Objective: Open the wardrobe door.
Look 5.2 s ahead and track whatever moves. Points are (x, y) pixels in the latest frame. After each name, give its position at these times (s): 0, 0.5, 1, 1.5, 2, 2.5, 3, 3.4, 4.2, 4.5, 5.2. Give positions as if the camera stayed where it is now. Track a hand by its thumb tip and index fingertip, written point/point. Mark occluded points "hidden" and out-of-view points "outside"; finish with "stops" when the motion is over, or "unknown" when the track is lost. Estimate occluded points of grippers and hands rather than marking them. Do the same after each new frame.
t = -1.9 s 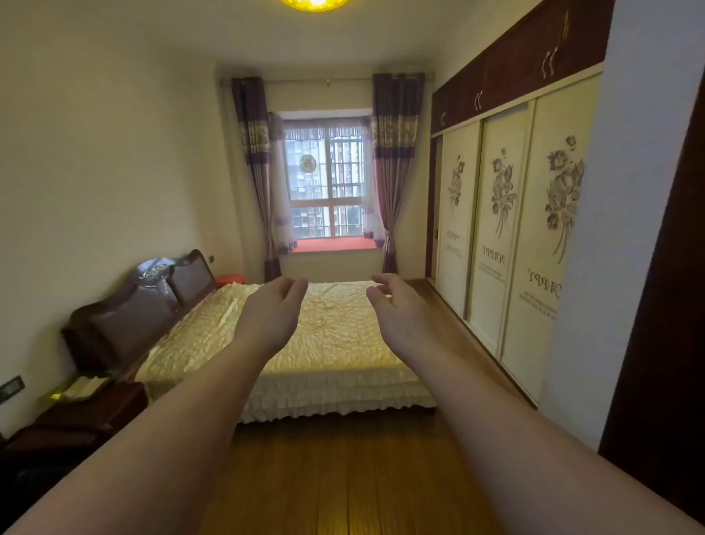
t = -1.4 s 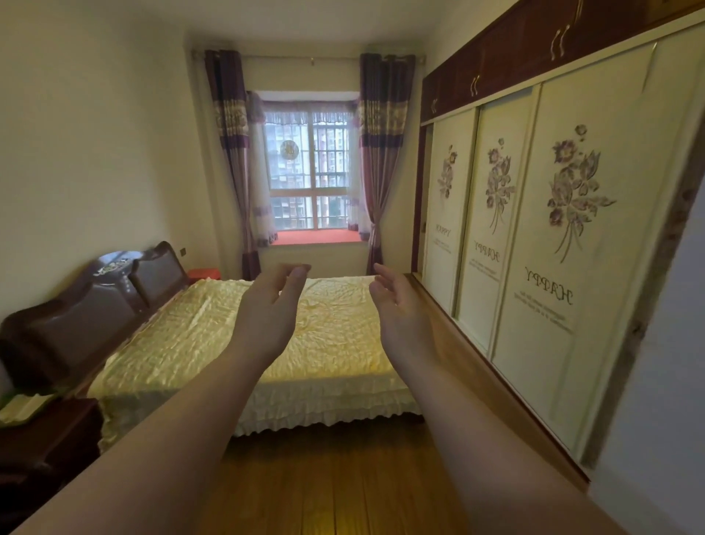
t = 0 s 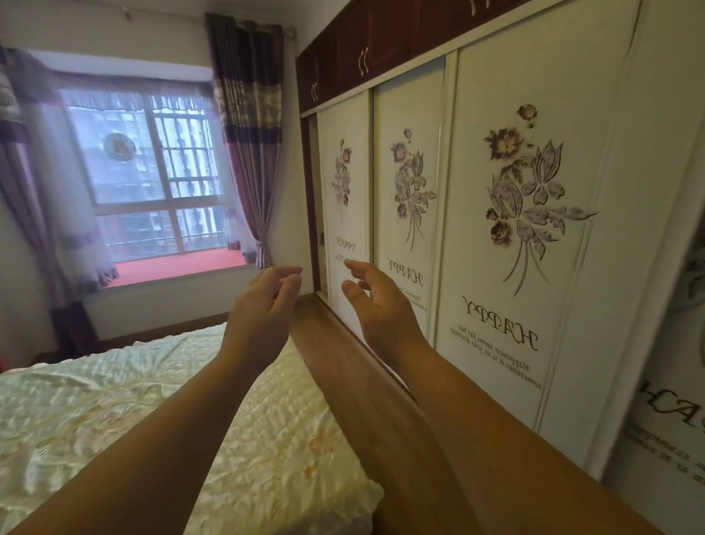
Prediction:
white floral sliding wardrobe door with mirrored lettering: (407, 232) (407, 232) (407, 232) (407, 232) (407, 232) (407, 232) (407, 232) (407, 232) (414, 199) (410, 199) (407, 199)
left hand: (293, 271)/(301, 268) (329, 222)/(334, 223) (374, 211)/(374, 211) (379, 205)/(375, 204) (364, 202)/(361, 199) (365, 201)/(362, 196) (368, 202)/(368, 194) (370, 209)/(372, 197) (364, 210)/(367, 203) (360, 210)/(363, 204) (354, 210)/(356, 205)
right hand: (348, 278)/(347, 258) (349, 225)/(350, 215) (390, 210)/(390, 204) (389, 204)/(389, 198) (369, 193)/(370, 188) (363, 189)/(364, 183) (364, 188)/(367, 183) (366, 189)/(369, 183) (365, 193)/(365, 187) stops

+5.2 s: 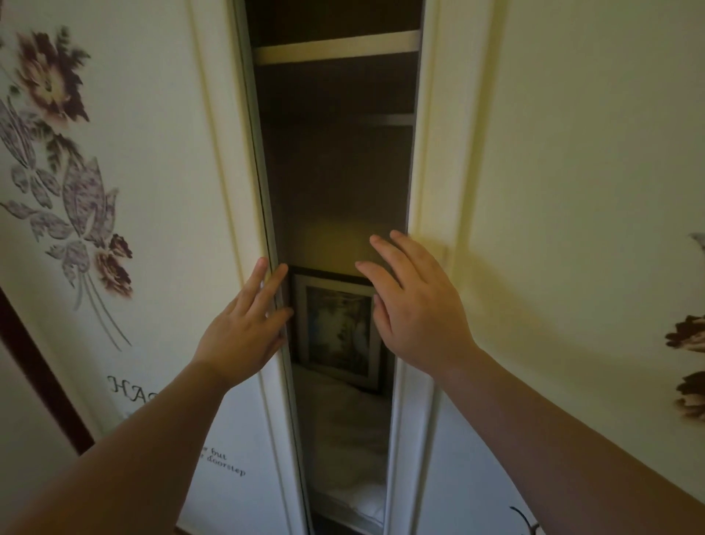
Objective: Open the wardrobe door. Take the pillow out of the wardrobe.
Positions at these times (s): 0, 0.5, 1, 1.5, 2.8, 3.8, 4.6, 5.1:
white floral sliding wardrobe door with HAPPY lettering: (127, 303) (108, 305) (87, 299) (83, 306) (176, 366) stops
white floral sliding wardrobe door with mirrored lettering: (567, 276) (545, 286) (535, 304) (523, 325) (614, 382) (579, 441) stops
left hand: (284, 338)/(281, 315) (250, 330)/(246, 319) (203, 319)/(204, 307) (196, 324)/(203, 312) (210, 340)/(216, 323) (308, 339)/(304, 316) (325, 359)/(323, 331) (328, 415)/(322, 387)
right hand: (379, 289)/(366, 261) (345, 297)/(332, 271) (337, 310)/(332, 285) (333, 320)/(330, 297) (424, 348)/(419, 316) (339, 344)/(354, 320) (347, 364)/(376, 338) (346, 423)/(380, 399)

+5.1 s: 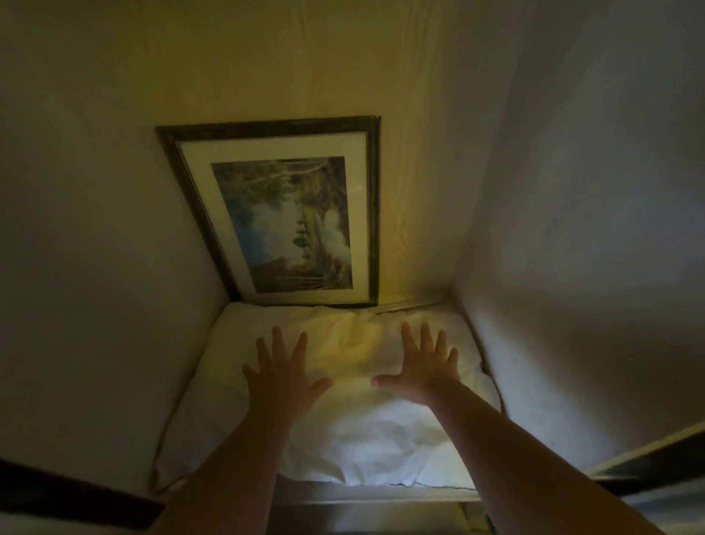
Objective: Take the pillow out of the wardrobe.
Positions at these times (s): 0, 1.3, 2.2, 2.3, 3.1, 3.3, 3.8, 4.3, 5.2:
cream pillow with dark piping: (342, 397) (346, 390) (365, 301) (372, 300) (462, 281) (523, 305) hidden hidden hidden
left hand: (332, 374)/(303, 331) (309, 347)/(303, 341) (297, 210)/(291, 215) (298, 199)/(287, 200) (382, 100)/(353, 114) outside/(381, 45) unknown
right hand: (370, 377)/(406, 319) (380, 344)/(386, 326) (426, 213)/(430, 199) (434, 205)/(438, 191) (565, 150)/(547, 150) (644, 133)/(616, 136) unknown

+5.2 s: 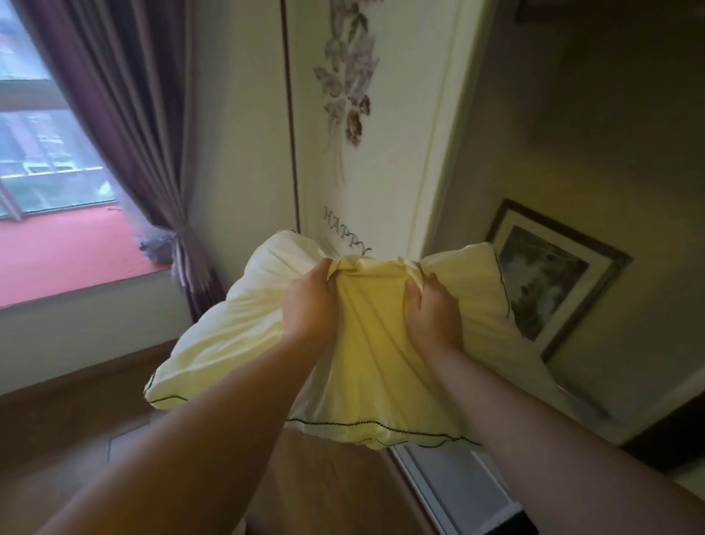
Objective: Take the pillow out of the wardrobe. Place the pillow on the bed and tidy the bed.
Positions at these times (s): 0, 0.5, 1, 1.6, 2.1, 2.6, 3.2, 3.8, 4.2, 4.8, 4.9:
cream pillow with dark piping: (363, 342) (257, 357) outside hidden hidden hidden hidden hidden hidden hidden hidden
left hand: (325, 277)/(341, 278) (182, 301)/(196, 295) outside unknown
right hand: (412, 278)/(415, 274) (290, 268)/(291, 252) (135, 469)/(131, 422) unknown

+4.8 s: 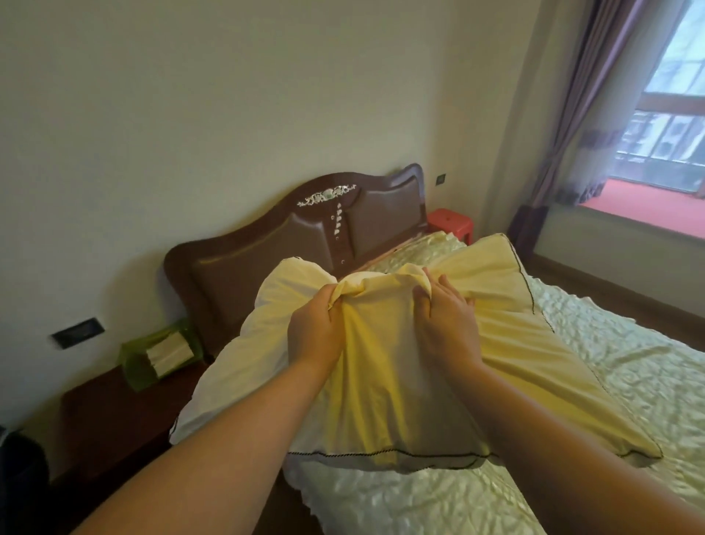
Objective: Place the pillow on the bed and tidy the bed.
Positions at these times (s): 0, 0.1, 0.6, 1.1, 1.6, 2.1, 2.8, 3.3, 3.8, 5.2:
cream pillow with dark piping: (382, 364) (359, 339) (338, 267) (351, 247) (360, 250) (363, 257) (362, 284) (361, 289) stops
left hand: (331, 297)/(343, 291) (316, 277)/(329, 274) (314, 219)/(324, 220) (329, 216)/(337, 217) (339, 231)/(344, 227) (349, 256)/(349, 256) (353, 281)/(352, 278) (347, 284)/(342, 280) (344, 275)/(336, 281) (361, 301)/(363, 283)
right hand: (420, 286)/(418, 268) (397, 265)/(400, 250) (372, 213)/(381, 205) (370, 209)/(378, 204) (379, 223)/(381, 216) (375, 236)/(371, 231) (374, 268)/(382, 258) (386, 290)/(400, 284) (396, 288)/(405, 282) (382, 289)/(400, 287)

